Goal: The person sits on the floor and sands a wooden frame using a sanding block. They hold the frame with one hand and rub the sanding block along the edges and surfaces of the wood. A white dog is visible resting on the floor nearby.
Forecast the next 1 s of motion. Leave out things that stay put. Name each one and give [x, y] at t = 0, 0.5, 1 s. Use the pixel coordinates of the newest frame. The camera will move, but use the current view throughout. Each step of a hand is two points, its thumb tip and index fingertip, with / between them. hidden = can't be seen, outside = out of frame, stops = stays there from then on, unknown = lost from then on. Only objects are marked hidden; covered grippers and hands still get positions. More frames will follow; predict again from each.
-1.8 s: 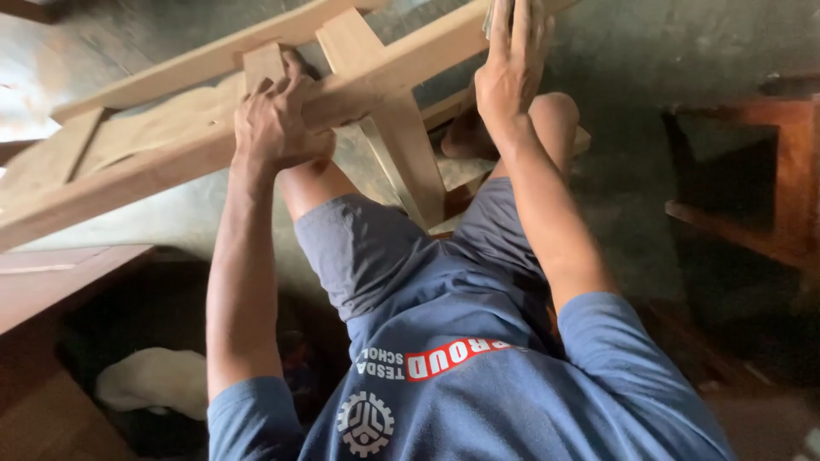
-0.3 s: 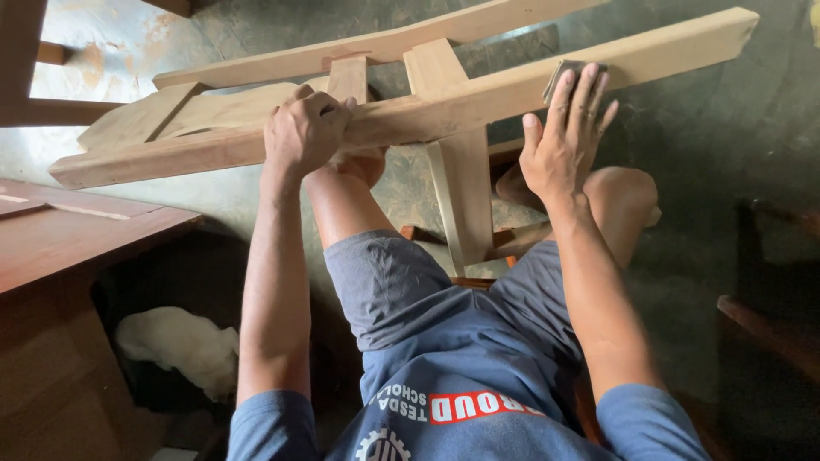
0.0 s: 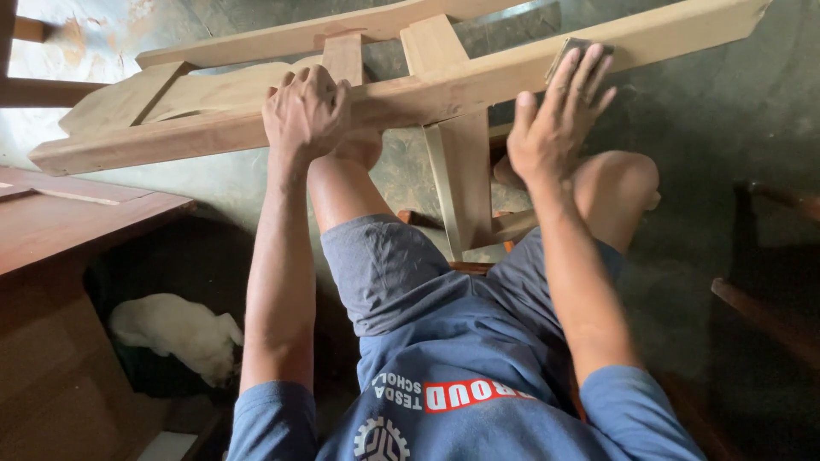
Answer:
dark sanding block: [577, 64] [610, 45] [538, 74]
right hand: [525, 93]/[575, 54] [561, 74]/[607, 29] [484, 130]/[529, 65]

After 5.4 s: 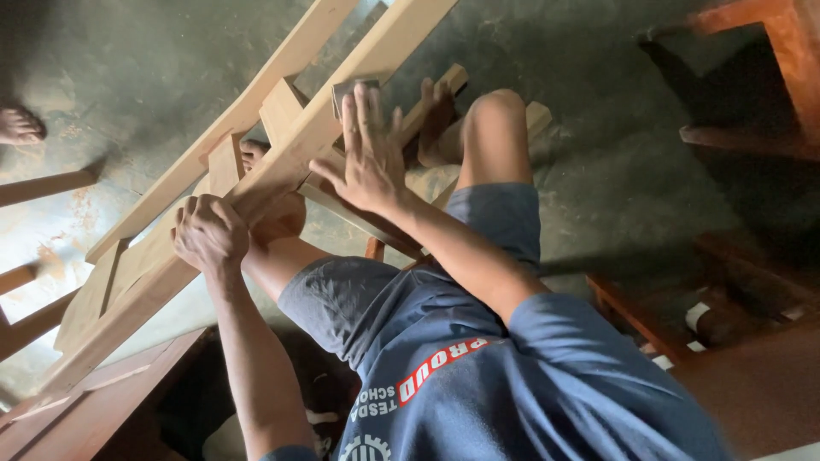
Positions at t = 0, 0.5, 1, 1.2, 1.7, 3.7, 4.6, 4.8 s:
dark sanding block: [355, 100] [396, 41] [373, 84] [364, 100] hidden [419, 104] [467, 18] [384, 124]
right hand: [311, 161]/[352, 90] [335, 104]/[384, 42] unknown

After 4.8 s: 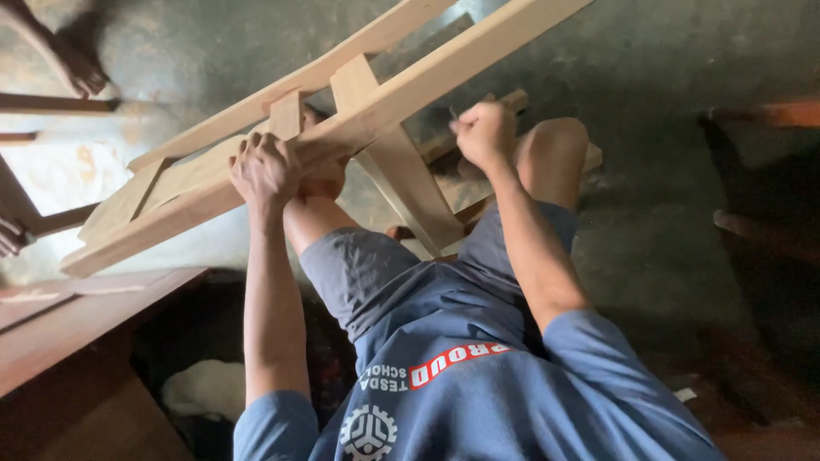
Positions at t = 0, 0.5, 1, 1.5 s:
dark sanding block: [456, 118] [490, 66] [495, 39] [496, 39]
right hand: [453, 114]/[463, 116] [500, 88]/[503, 100] [506, 63]/[495, 45] [488, 52]/[498, 13]

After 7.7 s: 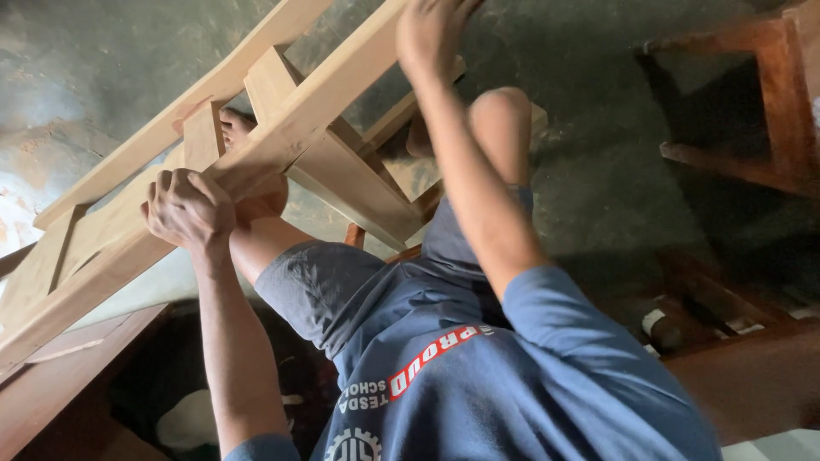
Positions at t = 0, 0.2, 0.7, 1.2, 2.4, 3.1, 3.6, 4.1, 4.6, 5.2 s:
dark sanding block: hidden [383, 65] [430, 18] hidden [342, 105] [357, 91] [369, 82] [408, 32] hidden hidden

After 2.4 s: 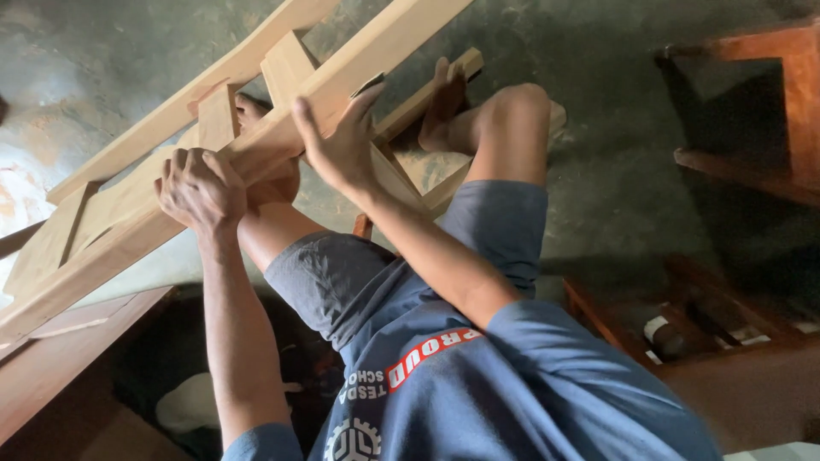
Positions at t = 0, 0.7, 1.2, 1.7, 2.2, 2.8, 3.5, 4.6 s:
unfinished wooden chair frame: [311, 108] [307, 118] [310, 112] [308, 111] [311, 109] [308, 108] [304, 110] [299, 120]
dark sanding block: [368, 87] [385, 74] [397, 65] [441, 15] hidden hidden [363, 91] [428, 33]
right hand: [302, 101]/[381, 81] [398, 9]/[470, 3] [336, 67]/[415, 57] [390, 24]/[463, 6] outside [399, 17]/outside [300, 97]/[387, 78] [364, 36]/[445, 26]

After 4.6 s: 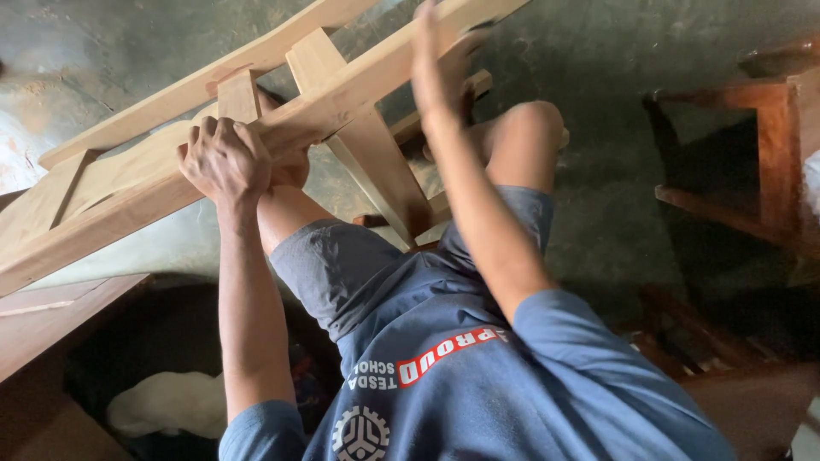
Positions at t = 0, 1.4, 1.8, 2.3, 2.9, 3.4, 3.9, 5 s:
dark sanding block: [478, 31] hidden [428, 63] hidden hidden hidden [375, 107] [390, 90]
right hand: [426, 21]/[489, 30] outside [367, 70]/[438, 62] [465, 5]/outside [411, 59]/[478, 11] [474, 11]/outside [357, 164]/[367, 95] [371, 109]/[385, 77]

